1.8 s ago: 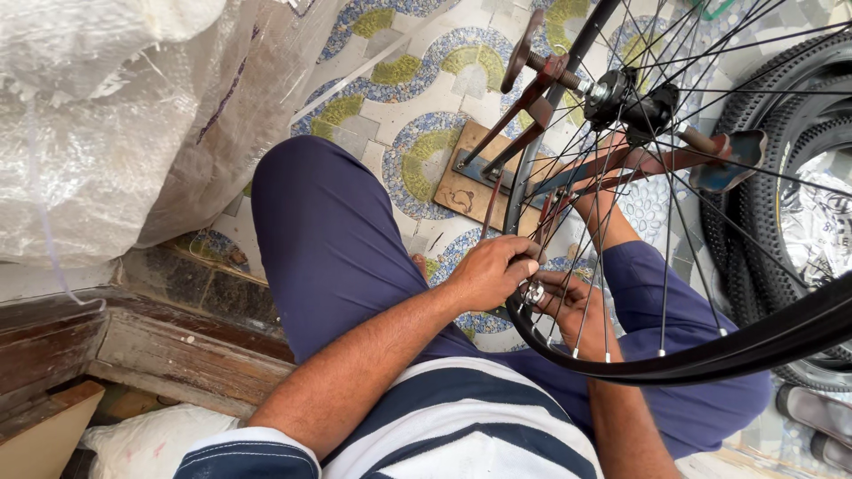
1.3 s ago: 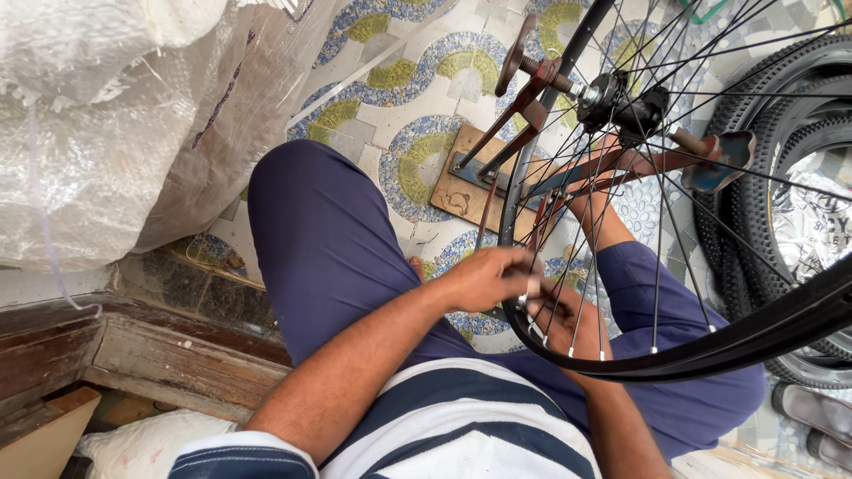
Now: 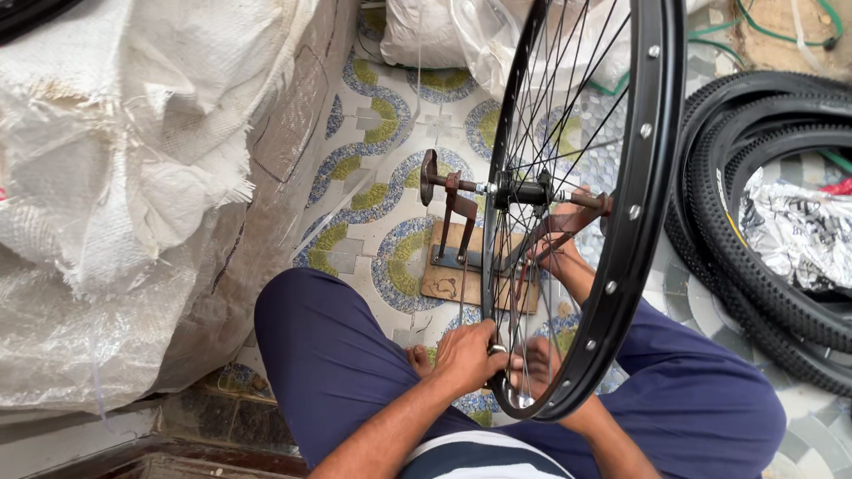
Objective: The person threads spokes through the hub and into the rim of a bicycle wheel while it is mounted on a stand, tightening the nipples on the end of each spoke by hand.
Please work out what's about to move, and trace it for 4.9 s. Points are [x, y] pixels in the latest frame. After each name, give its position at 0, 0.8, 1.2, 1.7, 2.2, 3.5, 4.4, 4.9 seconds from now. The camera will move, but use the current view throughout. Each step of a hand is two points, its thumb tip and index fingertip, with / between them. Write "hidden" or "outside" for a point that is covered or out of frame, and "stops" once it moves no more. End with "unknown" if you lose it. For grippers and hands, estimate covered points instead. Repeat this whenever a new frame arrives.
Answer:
black spoked bicycle wheel: [532, 194] [530, 186] [521, 190] [516, 188] [538, 190] [540, 179] stops
round silver spoke wrench: [515, 362] [532, 327] [546, 343] [540, 340] [510, 342] [503, 341] [523, 343] [472, 318]
left hand: [515, 359]/[486, 346] [534, 417]/[516, 394] [489, 410]/[489, 381] [485, 397]/[487, 376] [497, 298]/[485, 285] [500, 292]/[495, 284] [503, 315]/[506, 307] [504, 316]/[506, 310]
right hand: [512, 377]/[516, 342] [533, 332]/[540, 316] [550, 345]/[545, 330] [547, 343]/[541, 327] [517, 354]/[518, 331] [508, 352]/[518, 338] [535, 331]/[534, 324] [533, 317]/[533, 309]

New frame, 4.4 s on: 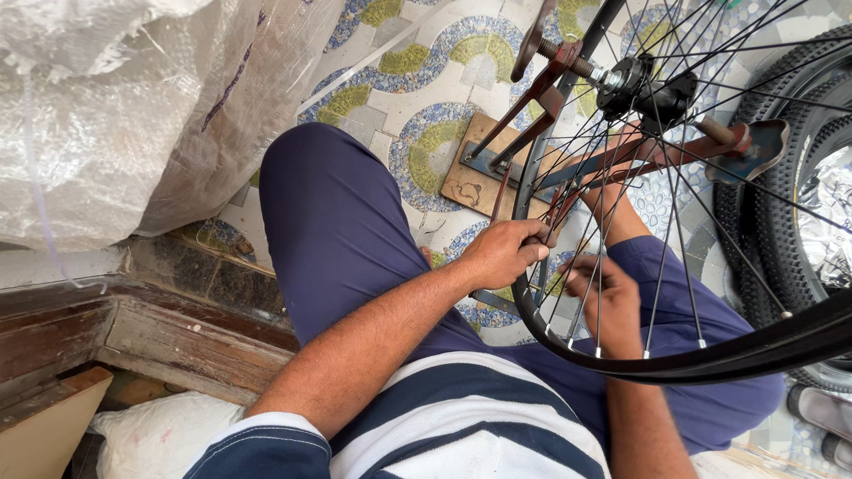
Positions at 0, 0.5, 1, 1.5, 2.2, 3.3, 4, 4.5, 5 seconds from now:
black spoked bicycle wheel: [647, 96] [653, 97] [657, 111] [646, 98] [656, 101] [651, 100] [648, 84] [635, 88] [643, 79]
round silver spoke wrench: [555, 285] [505, 245] [457, 207] [502, 236] [572, 282] [542, 286] [540, 303] [564, 323] [527, 252]
left hand: [545, 252]/[548, 242] [546, 253]/[547, 246] [551, 259]/[551, 254] [548, 246]/[548, 246] [550, 251]/[549, 246] [548, 252]/[548, 247] [556, 296]/[539, 265] [550, 319]/[584, 315] [541, 257]/[547, 238]
right hand: [569, 274]/[569, 266] [552, 253]/[553, 244] [554, 215]/[555, 206] [563, 251]/[562, 240] [565, 283]/[560, 268] [547, 290]/[548, 277] [528, 324]/[543, 306] [577, 368]/[589, 349] [579, 361]/[594, 349]

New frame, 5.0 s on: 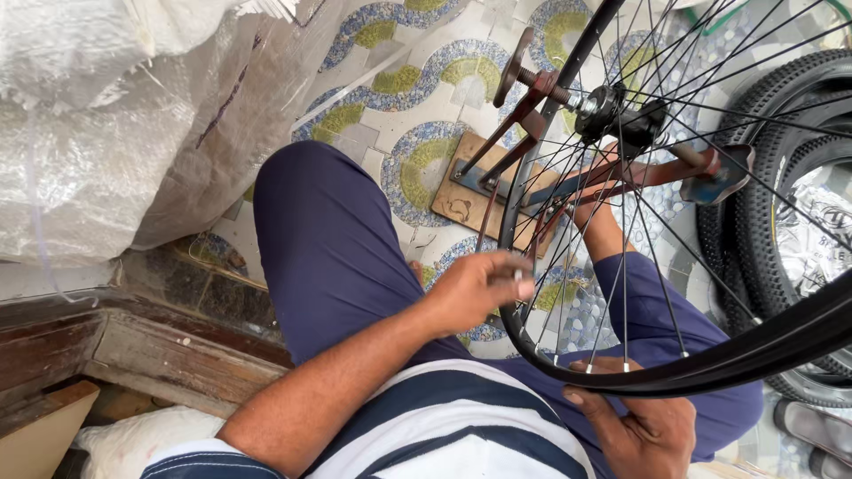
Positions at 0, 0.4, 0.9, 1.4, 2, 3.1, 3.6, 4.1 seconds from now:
black spoked bicycle wheel: [623, 120] [622, 124] [620, 127] [627, 126] [618, 125] [642, 127] [611, 140] [596, 145]
round silver spoke wrench: [519, 277] [530, 315] [540, 329] [539, 326] [517, 280] [532, 304] [536, 344] [509, 314]
left hand: [533, 282]/[538, 264] [531, 331]/[535, 299] [549, 331]/[541, 303] [553, 350]/[533, 322] [524, 281]/[534, 274] [553, 328]/[553, 318] [544, 352]/[545, 332] [517, 333]/[508, 303]
right hand: [570, 383]/[584, 371] [573, 386]/[587, 373] [551, 378]/[554, 365] [538, 375]/[546, 362] [549, 377]/[555, 366] [561, 378]/[560, 371] [554, 399]/[559, 387] [523, 319]/[516, 300]

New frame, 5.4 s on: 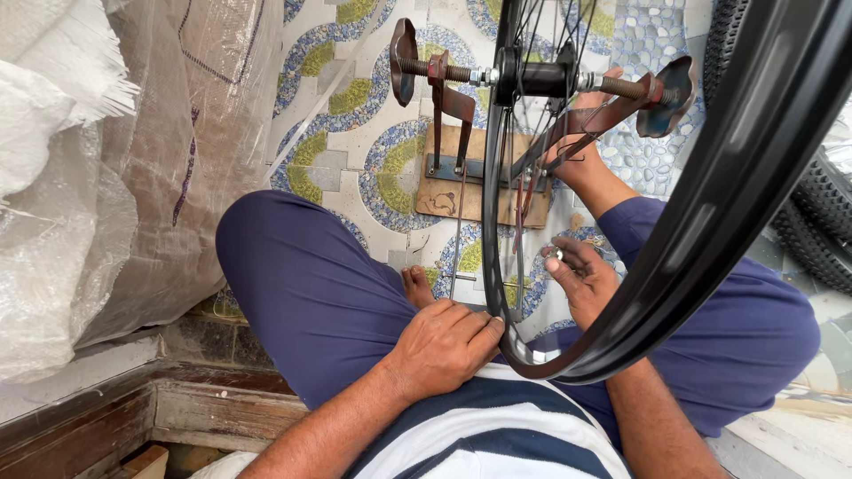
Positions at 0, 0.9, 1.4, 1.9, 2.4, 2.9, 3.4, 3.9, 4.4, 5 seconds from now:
black spoked bicycle wheel: [543, 80] [541, 81] [541, 81] [543, 84] [546, 86] [542, 85] [542, 80] [537, 80] [578, 66] [568, 59]
round silver spoke wrench: [554, 255] [529, 295] [531, 297] [532, 294] [533, 290] [533, 290] [535, 286] [532, 265] [522, 269] [519, 271]
left hand: [497, 348]/[498, 322] [500, 348]/[498, 325] [499, 349]/[498, 324] [531, 418]/[511, 360] [496, 360]/[496, 333] [499, 352]/[498, 330] [505, 367]/[504, 339] [496, 233]/[485, 208] [517, 249]/[519, 238] [515, 249]/[518, 236]
right hand: [549, 263]/[553, 242] [534, 295]/[529, 294] [531, 288]/[525, 296] [538, 274]/[529, 290] [537, 274]/[531, 291] [537, 273]/[528, 290] [537, 276]/[532, 284] [528, 271]/[527, 256] [511, 284]/[528, 268] [512, 284]/[517, 272]

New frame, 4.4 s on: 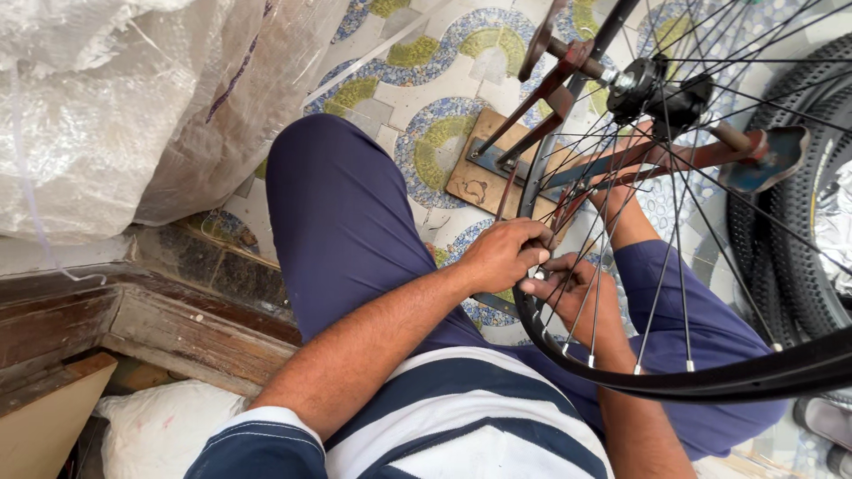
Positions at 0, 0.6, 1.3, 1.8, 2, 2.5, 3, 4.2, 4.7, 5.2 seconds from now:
round silver spoke wrench: [539, 274] [535, 275] [547, 276] [534, 291] [536, 292] [549, 262] [570, 278] [563, 275] [561, 275] [546, 292]
left hand: [544, 254]/[546, 244] [543, 253]/[547, 241] [555, 259]/[547, 253] [562, 267]/[559, 262] [561, 268]/[556, 266] [556, 250]/[546, 243] [509, 341]/[518, 318] [513, 340]/[518, 318] [526, 361]/[535, 338] [575, 275]/[558, 233]
right hand: [527, 285]/[544, 275] [527, 286]/[531, 276] [548, 275]/[551, 260] [554, 300]/[535, 277] [539, 304]/[532, 278] [540, 269]/[552, 247] [558, 278]/[571, 259] [554, 278]/[569, 257] [550, 284]/[572, 255] [549, 302]/[560, 273]

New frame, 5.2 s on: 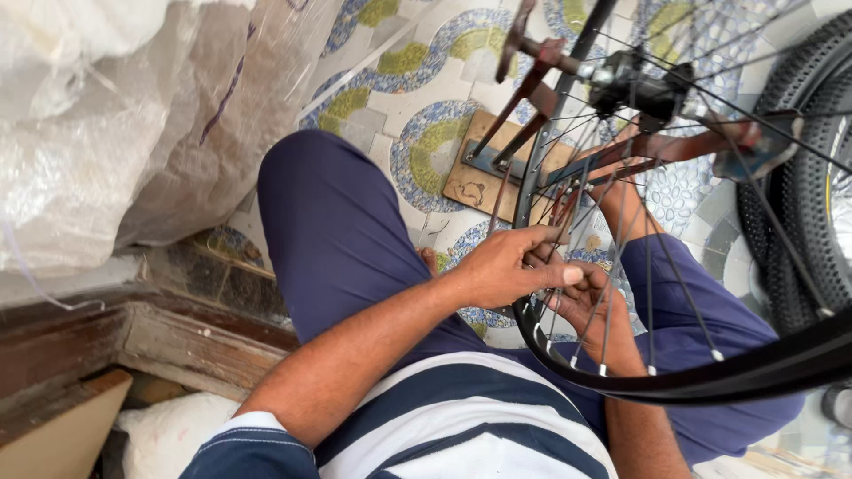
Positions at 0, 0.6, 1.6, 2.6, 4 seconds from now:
black spoked bicycle wheel: [639, 90] [652, 90] stops
round silver spoke wrench: [547, 291] [535, 294] [554, 303] [552, 275] hidden
left hand: [572, 275]/[557, 231] [562, 255]/[562, 255] [555, 298]/[539, 276] [565, 256]/[548, 200] [578, 267]/[562, 210]
right hand: [551, 301]/[561, 271] [533, 310]/[547, 283] [555, 314]/[572, 291] [555, 268]/[554, 258] [570, 270]/[578, 262]

